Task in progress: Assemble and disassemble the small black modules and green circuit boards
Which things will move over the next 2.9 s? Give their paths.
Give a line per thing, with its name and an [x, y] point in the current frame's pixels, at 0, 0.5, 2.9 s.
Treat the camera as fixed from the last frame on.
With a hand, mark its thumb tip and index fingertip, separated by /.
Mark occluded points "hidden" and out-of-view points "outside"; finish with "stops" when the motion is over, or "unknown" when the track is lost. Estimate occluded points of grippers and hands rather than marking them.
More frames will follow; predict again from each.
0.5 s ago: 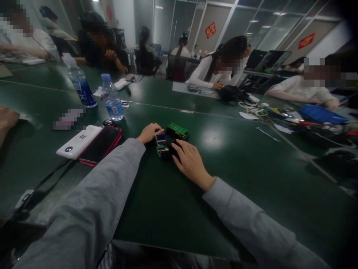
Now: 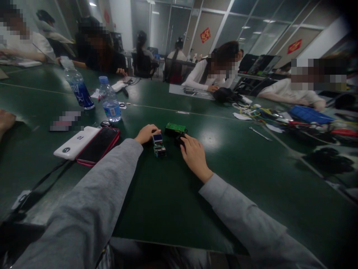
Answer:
black module cover with window: [181, 140] [191, 144] [191, 144]
circuit board with small blue display: [159, 145] [159, 142] [309, 189]
right hand: [184, 146]/[181, 139] [156, 164]/[151, 150] unknown

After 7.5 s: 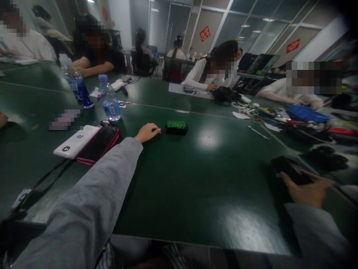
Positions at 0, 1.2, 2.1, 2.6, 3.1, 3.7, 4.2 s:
black module cover with window: [291, 171] [167, 141] stops
right hand: [272, 173]/[302, 171] [174, 153]/[173, 137] stops

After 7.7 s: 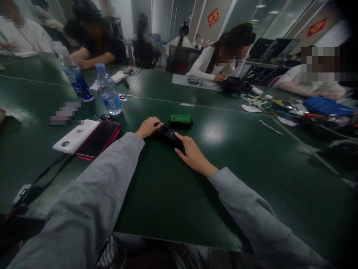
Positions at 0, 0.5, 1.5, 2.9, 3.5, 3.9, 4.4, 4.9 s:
black module cover with window: [170, 135] [170, 135] [170, 136] [170, 136] [170, 135] [169, 134] [167, 137] [181, 129]
right hand: [177, 150]/[176, 133] [177, 150]/[176, 133] [177, 149]/[176, 133] [187, 164]/[177, 161] [185, 165]/[174, 160] [180, 147]/[177, 133] [178, 150]/[175, 135] [186, 141]/[188, 127]

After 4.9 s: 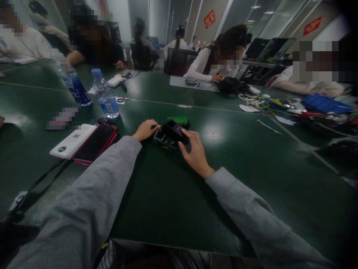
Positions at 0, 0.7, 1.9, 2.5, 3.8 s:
right hand: [182, 143]/[183, 129] [185, 140]/[187, 130] [180, 146]/[178, 135] stops

